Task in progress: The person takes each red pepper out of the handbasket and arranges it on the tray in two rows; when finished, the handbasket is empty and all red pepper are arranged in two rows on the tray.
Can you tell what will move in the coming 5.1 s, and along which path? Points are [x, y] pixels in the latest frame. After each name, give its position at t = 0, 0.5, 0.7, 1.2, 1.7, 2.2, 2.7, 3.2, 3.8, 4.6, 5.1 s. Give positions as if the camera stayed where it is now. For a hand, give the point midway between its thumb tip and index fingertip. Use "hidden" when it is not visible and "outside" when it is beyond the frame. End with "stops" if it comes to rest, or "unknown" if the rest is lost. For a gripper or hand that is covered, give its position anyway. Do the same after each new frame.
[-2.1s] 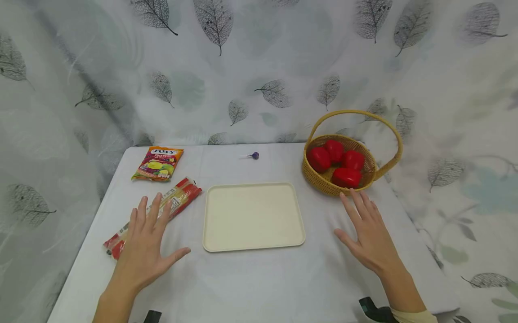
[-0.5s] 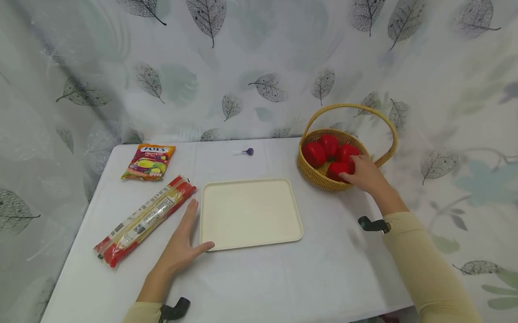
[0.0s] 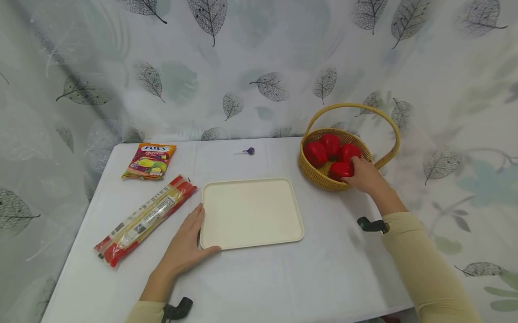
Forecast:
red bell pepper: [342, 170] [340, 169] [340, 167] [342, 163] [343, 160] [340, 158] [329, 156] [310, 157] [289, 161] [255, 167] [230, 173]
right hand: [349, 171] [344, 167] [345, 163] [346, 158] [343, 156] [338, 153] [327, 154] [310, 155] [289, 160] [253, 167] [229, 172]

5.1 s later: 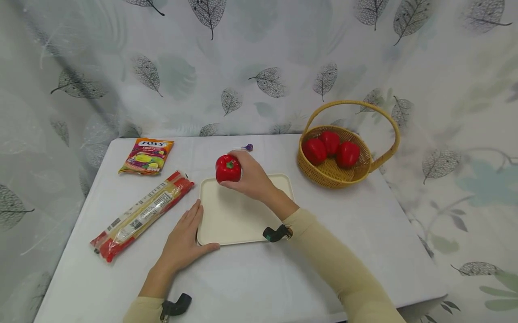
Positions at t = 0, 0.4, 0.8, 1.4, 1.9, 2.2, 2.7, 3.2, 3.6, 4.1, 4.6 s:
red bell pepper: [228, 170] [219, 174] [214, 177] [212, 180] stops
right hand: [227, 169] [218, 174] [214, 178] [212, 180] [211, 180] [213, 180] [225, 175] [241, 169] [255, 162] [277, 155] [298, 148]

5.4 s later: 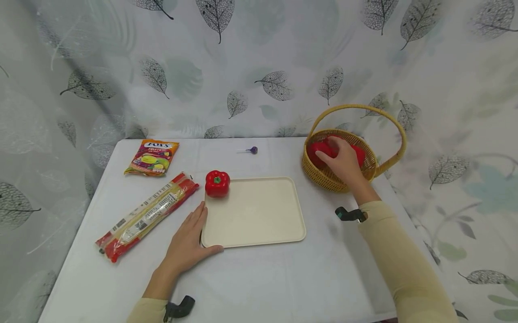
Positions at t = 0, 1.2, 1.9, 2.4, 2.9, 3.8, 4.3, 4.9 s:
red bell pepper: [320, 154] [319, 153] [320, 154] [323, 156] [324, 153] [320, 150] [309, 155] [291, 169]
right hand: [325, 145] [322, 147] [326, 152] [332, 156] [333, 154] [328, 151] [318, 156] [301, 169]

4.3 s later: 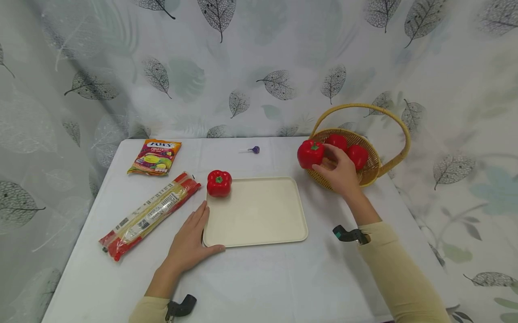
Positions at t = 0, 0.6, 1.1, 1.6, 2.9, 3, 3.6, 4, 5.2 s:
red bell pepper: [311, 154] [293, 169] [286, 177] [286, 180] stops
right hand: [320, 156] [303, 169] [295, 177] [295, 181] [297, 180] [298, 180] [302, 174] [313, 162] [341, 135]

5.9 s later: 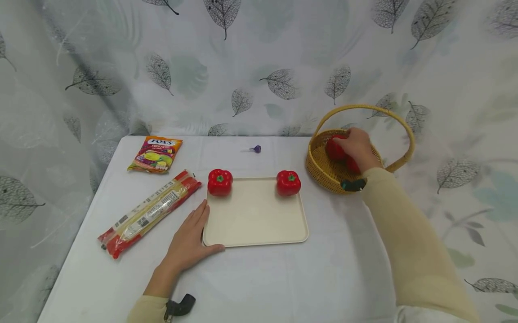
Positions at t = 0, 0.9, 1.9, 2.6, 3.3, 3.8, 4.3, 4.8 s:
red bell pepper: [337, 148] [330, 148] [333, 148] [335, 153] [318, 163] [291, 177] [257, 195] [235, 209]
right hand: [343, 138] [331, 143] [341, 145] [345, 154] [327, 165] [301, 180] [266, 198] [244, 211]

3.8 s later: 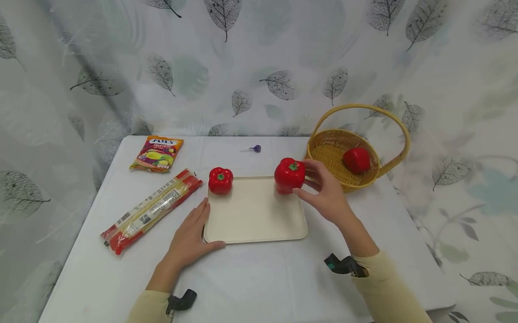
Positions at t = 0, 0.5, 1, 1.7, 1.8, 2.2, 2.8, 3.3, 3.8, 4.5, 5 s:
red bell pepper: [290, 174] [257, 192] [235, 206] [222, 219] [221, 220] [220, 222] [218, 224] stops
right hand: [299, 177] [265, 194] [244, 208] [231, 220] [230, 221] [228, 223] [228, 224] [228, 226] [228, 227] [233, 225] [250, 209]

